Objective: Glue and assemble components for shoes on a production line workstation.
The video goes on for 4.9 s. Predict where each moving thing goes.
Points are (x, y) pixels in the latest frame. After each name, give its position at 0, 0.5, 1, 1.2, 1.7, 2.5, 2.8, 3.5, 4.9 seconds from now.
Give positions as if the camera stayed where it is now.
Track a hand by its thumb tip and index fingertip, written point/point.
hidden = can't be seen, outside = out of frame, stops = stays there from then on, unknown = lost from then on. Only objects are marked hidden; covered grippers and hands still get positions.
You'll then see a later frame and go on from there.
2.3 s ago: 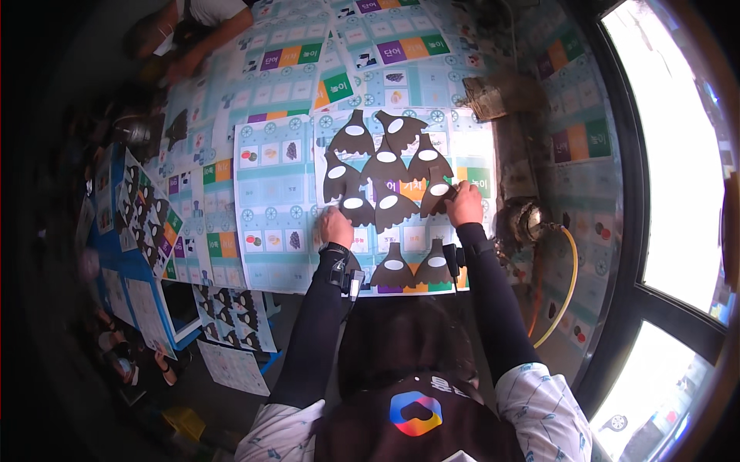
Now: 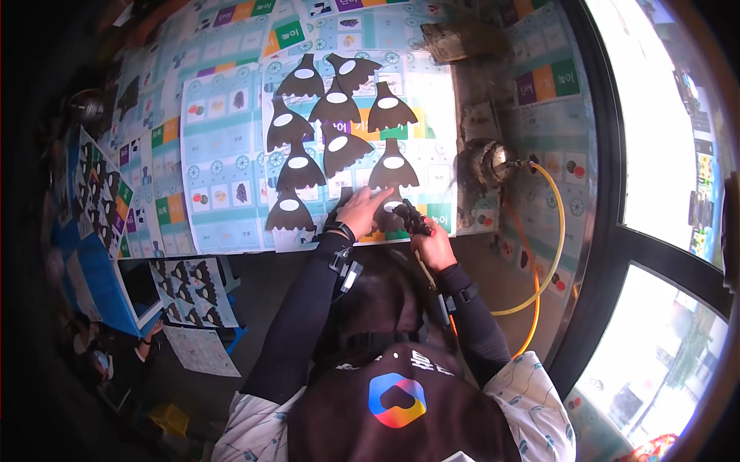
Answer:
black glue spray gun: (414, 219) (415, 223) (420, 221) (421, 220) (419, 218) (418, 234) (369, 231) stops
dark scalloped shoe piece with white oval: (342, 206) (342, 206) (342, 206) (342, 206) (342, 208) (348, 217) (348, 217) (349, 219) (343, 220)
left hand: (373, 222)/(391, 188) (373, 223)/(391, 188) (372, 222)/(389, 187) (372, 222)/(389, 187) (374, 225)/(377, 199) (343, 224)/(337, 214) (328, 233)/(320, 225) stops
right hand: (416, 236)/(413, 228) (421, 240)/(417, 234) (425, 241)/(421, 230) (425, 239)/(421, 229) (421, 236)/(418, 228) (422, 254)/(417, 244) (377, 251)/(376, 237) stops

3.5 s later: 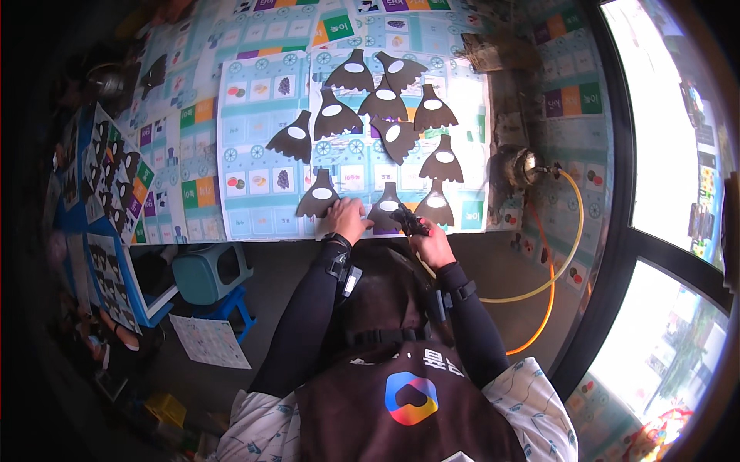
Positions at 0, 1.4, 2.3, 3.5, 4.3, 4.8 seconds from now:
black glue spray gun: (409, 222) (409, 220) (365, 219) (359, 214) (355, 212) (367, 212)
dark scalloped shoe piece with white oval: (319, 198) (319, 198) (339, 208) stops
left hand: (370, 222)/(360, 214) (369, 222)/(360, 216) (333, 219)/(321, 224) stops
right hand: (416, 239)/(413, 231) (414, 237)/(413, 232) (370, 238)/(370, 223) (365, 231)/(367, 216) (362, 228)/(363, 217) (372, 229)/(373, 213)

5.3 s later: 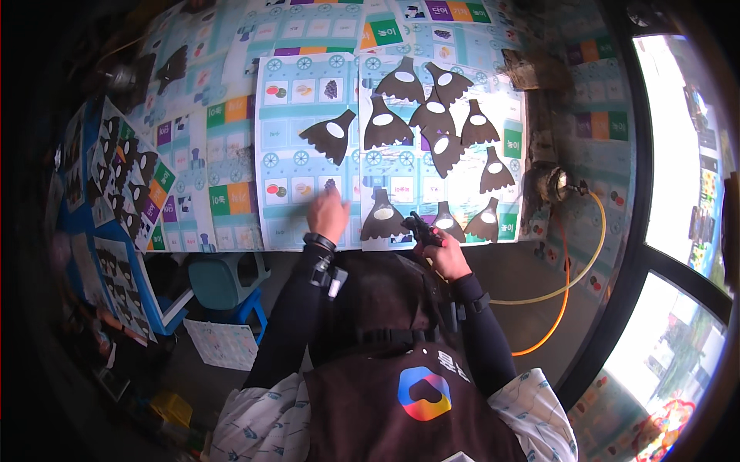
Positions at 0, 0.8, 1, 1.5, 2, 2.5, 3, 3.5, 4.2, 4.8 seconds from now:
black glue spray gun: (422, 232) (413, 227) (410, 231) (429, 202) (413, 177) (407, 179) (415, 181) (412, 175) (458, 198) (509, 203)
dark scalloped shoe piece with white oval: (331, 135) (327, 143) (331, 144) (388, 172) (387, 171) (387, 171) (388, 171) (386, 171) (361, 167) (315, 183)
left hand: (349, 204)/(337, 195) (318, 152)/(307, 142) (317, 153)/(309, 142) (379, 175)/(366, 174) (372, 179)/(362, 180) (372, 180)/(362, 181) (372, 179)/(361, 181) (371, 179)/(360, 180) (350, 176)/(339, 177) (437, 166)/(424, 160)
right hand: (427, 250)/(424, 240) (421, 245)/(420, 231) (418, 248)/(417, 233) (431, 221)/(429, 209) (415, 192)/(411, 185) (413, 195)/(407, 190) (418, 197)/(414, 190) (418, 191)/(415, 185) (459, 219)/(454, 205) (512, 222)/(505, 210)

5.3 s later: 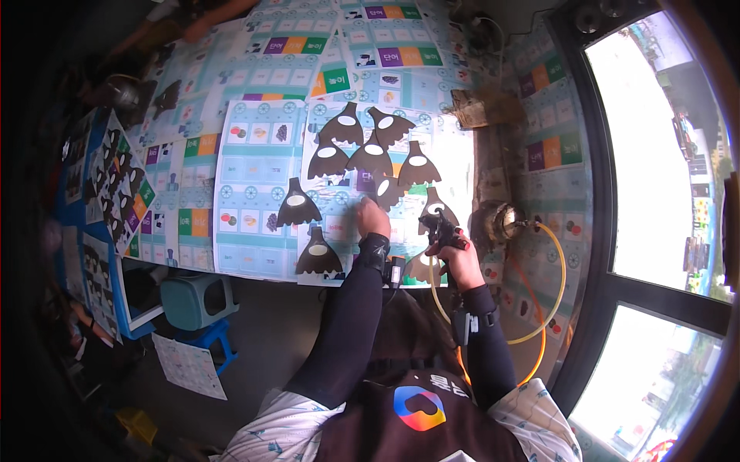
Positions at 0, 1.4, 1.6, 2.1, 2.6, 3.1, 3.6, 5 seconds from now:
black glue spray gun: (442, 232) (394, 203) (395, 203) (395, 205) (396, 205) (482, 229) (470, 235) (451, 225)
dark scalloped shoe piece with white oval: (386, 191) (371, 203) (372, 203) (373, 203) (373, 203) (335, 204) stops
left hand: (385, 207)/(376, 204) (365, 218)/(356, 218) (365, 218)/(357, 217) (365, 219)/(357, 218) (364, 217)/(355, 217) (384, 206)/(368, 199) (421, 225)/(413, 219) (411, 230)/(401, 229)
right hand: (448, 252)/(442, 239) (399, 216)/(398, 218) (400, 214)/(399, 216) (400, 216)/(398, 218) (400, 219)/(397, 219) (480, 247)/(474, 233) (470, 252)/(465, 239) (454, 240)/(451, 236)

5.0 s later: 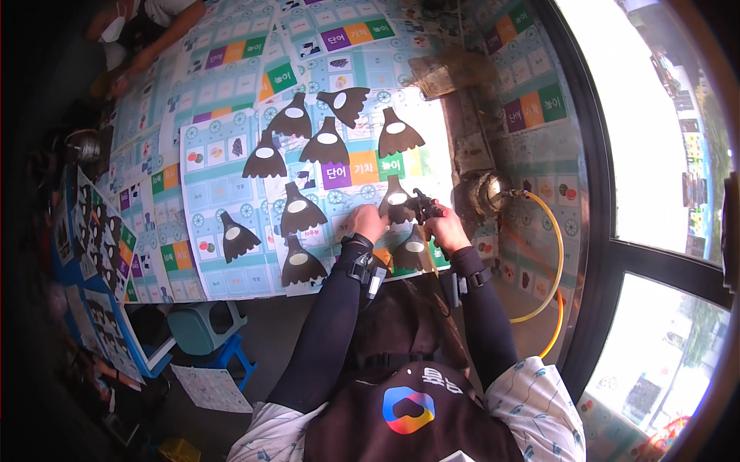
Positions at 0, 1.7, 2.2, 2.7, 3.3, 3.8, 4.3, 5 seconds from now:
black glue spray gun: (424, 208) (456, 169) (414, 145) (413, 153) (422, 148) (411, 146) (415, 152) (442, 155)
dark scalloped shoe piece with white oval: (398, 134) (408, 134) (391, 154) (389, 154) (390, 153) (388, 152) stops
left hand: (387, 217)/(376, 219) (395, 150)/(380, 143) (382, 168)/(369, 172) (382, 172)/(374, 175) (383, 172)/(374, 174) (383, 173)/(375, 175) (382, 173)/(374, 175) (317, 163)/(296, 154)
right hand: (430, 224)/(426, 220) (458, 188)/(452, 178) (421, 161)/(417, 160) (420, 164)/(418, 170) (427, 160)/(427, 169) (420, 159)/(419, 167) (421, 163)/(422, 171) (449, 177)/(435, 168)

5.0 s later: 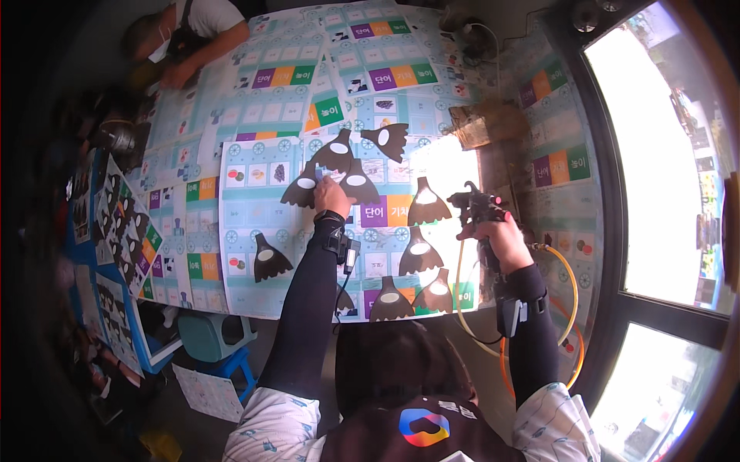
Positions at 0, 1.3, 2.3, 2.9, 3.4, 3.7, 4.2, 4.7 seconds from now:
black glue spray gun: (475, 207) (399, 197) (403, 201) (411, 197) (369, 202) (332, 187) (321, 188) (329, 188)
dark scalloped shoe piece with white oval: (302, 188) (302, 188) (302, 188) (302, 188) (325, 194) (328, 196) stops
dark scalloped shoe piece with white oval: (357, 185) (373, 202) stops
left hand: (352, 197)/(333, 185) (370, 214)/(359, 209) (369, 215)/(357, 208) (359, 206)/(348, 199) (311, 203)/(297, 203) (314, 204)/(298, 208) stops
right hand: (479, 228)/(468, 218) (404, 210)/(404, 219) (407, 215)/(407, 223) (413, 212)/(408, 216) (369, 219)/(365, 214) (333, 204)/(334, 203) (324, 197)/(326, 202) (330, 197)/(333, 204)

